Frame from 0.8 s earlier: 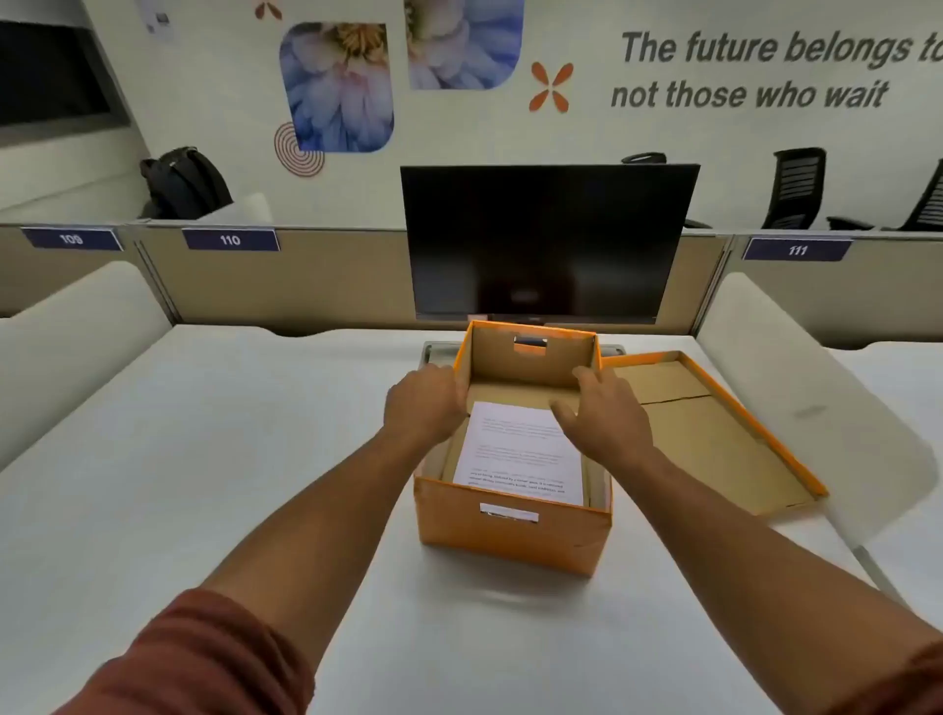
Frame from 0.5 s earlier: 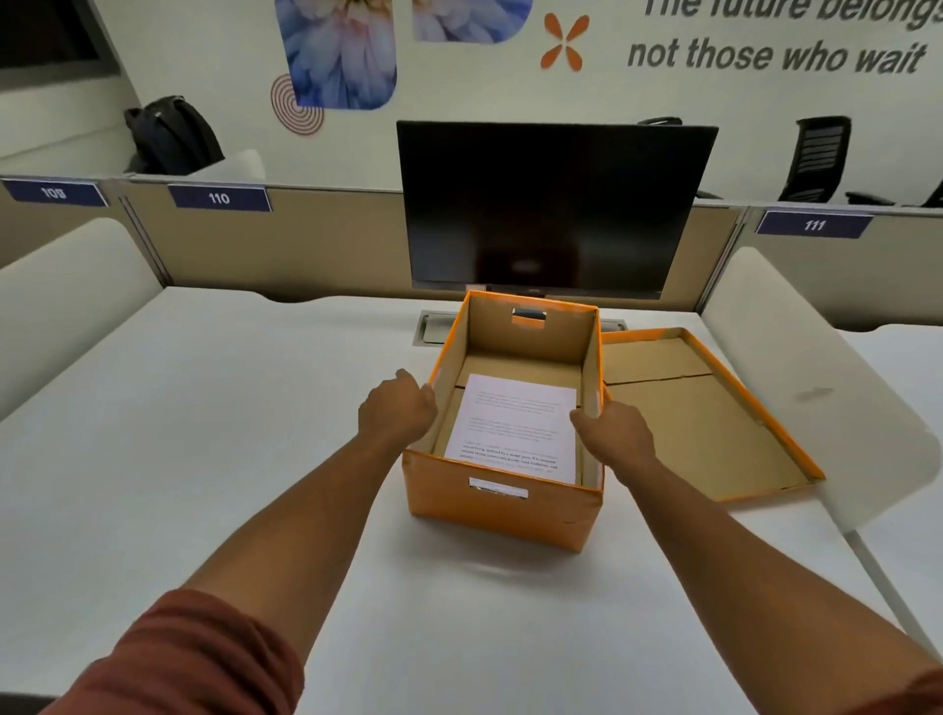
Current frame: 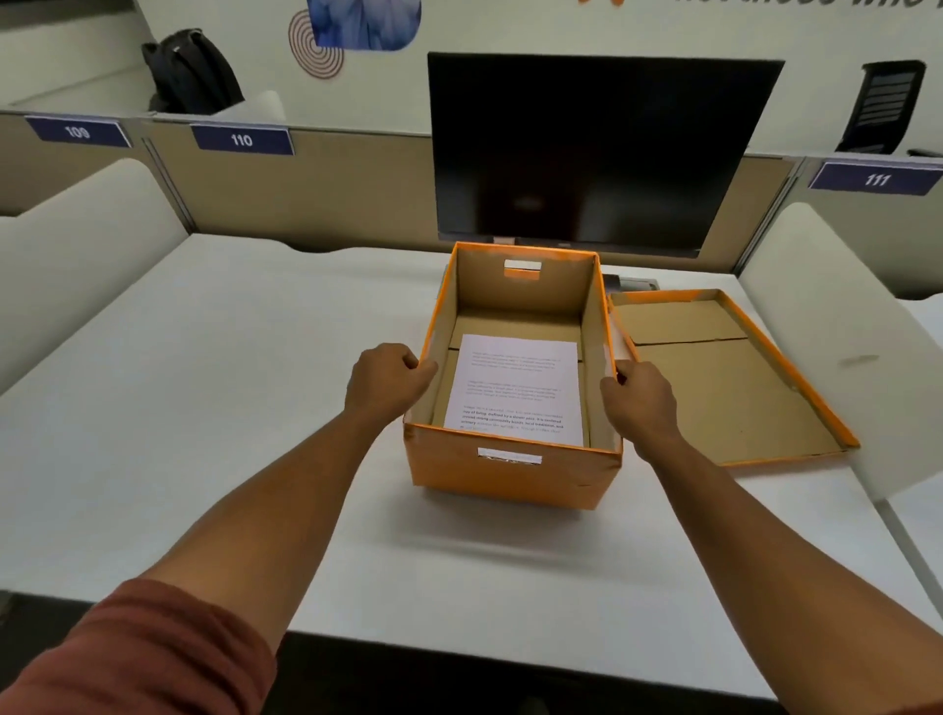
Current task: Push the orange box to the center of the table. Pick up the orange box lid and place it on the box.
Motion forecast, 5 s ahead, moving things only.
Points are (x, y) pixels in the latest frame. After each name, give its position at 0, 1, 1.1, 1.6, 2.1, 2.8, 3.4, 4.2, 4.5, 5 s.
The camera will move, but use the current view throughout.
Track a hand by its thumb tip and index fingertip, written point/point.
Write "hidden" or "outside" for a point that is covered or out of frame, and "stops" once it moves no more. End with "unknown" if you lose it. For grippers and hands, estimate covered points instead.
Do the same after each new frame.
orange cardboard box: (516, 386) (489, 409) stops
orange box lid: (718, 379) (718, 379) (718, 379) (718, 379) (730, 365) (704, 320) (603, 250) (549, 199) (526, 247) (502, 328)
left hand: (426, 362)/(416, 383) (536, 337)/(531, 322) (580, 336)/(578, 327) (711, 373)/(699, 365) (697, 395)/(695, 402) (659, 345)/(672, 352) (546, 266)/(553, 301) (429, 299)/(448, 320) (406, 309)/(424, 331) (384, 338)/(393, 366)
right hand: (613, 384)/(615, 401) (654, 413)/(659, 399) (673, 417)/(677, 403) (688, 437)/(695, 435) (702, 432)/(700, 437) (740, 373)/(746, 369) (560, 347)/(567, 325) (646, 204)/(658, 189) (643, 280)/(669, 267) (602, 377)/(604, 379)

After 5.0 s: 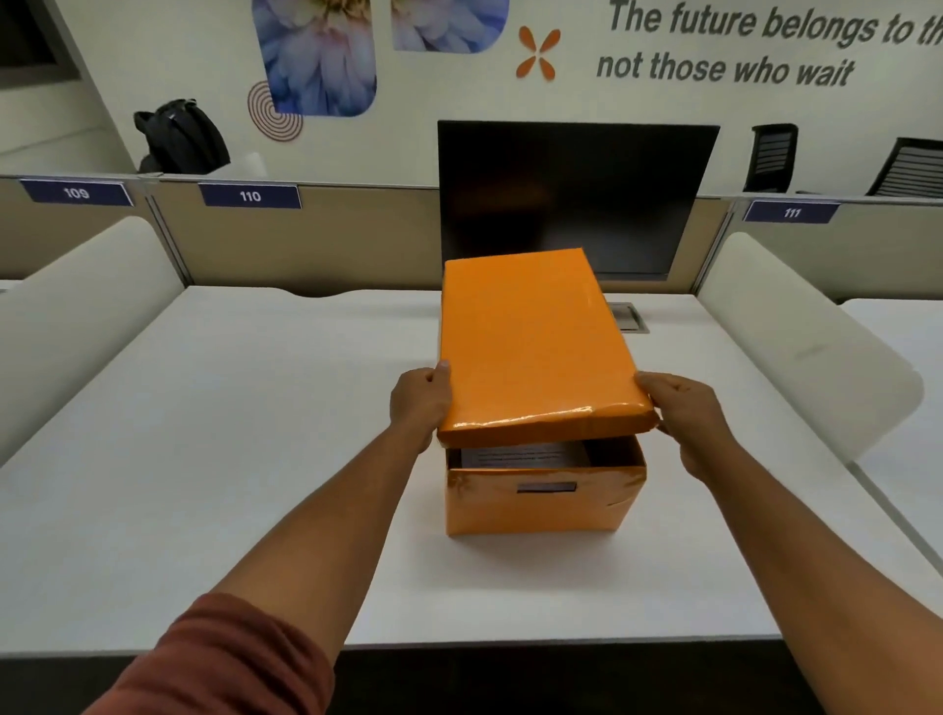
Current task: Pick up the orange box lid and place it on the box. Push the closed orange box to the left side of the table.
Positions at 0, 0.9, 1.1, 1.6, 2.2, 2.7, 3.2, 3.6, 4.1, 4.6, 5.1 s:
orange cardboard box: (541, 464) (541, 464) (541, 464) (541, 464) (541, 464) (541, 464) (535, 452) (524, 438) (399, 388) (242, 388) (167, 387)
orange box lid: (535, 343) (534, 379) (531, 384) (531, 387) (522, 407) (524, 407) (531, 390) (518, 373) (389, 320) (227, 323) (155, 321)
left hand: (442, 357)/(449, 382) (454, 396)/(452, 405) (453, 400)/(451, 408) (463, 353)/(435, 338) (479, 328)/(458, 318) (476, 335)/(454, 311) (449, 362)/(448, 385) (449, 367)/(443, 374) (312, 327)/(295, 329) (116, 330)/(131, 332) (37, 320)/(42, 330)
right hand: (641, 370)/(640, 373) (640, 416)/(633, 418) (639, 425)/(628, 416) (606, 375)/(613, 362) (549, 334)/(560, 319) (557, 328)/(565, 310) (610, 374)/(602, 387) (587, 381)/(585, 386) (456, 320)/(458, 325) (283, 321)/(290, 326) (199, 323)/(213, 329)

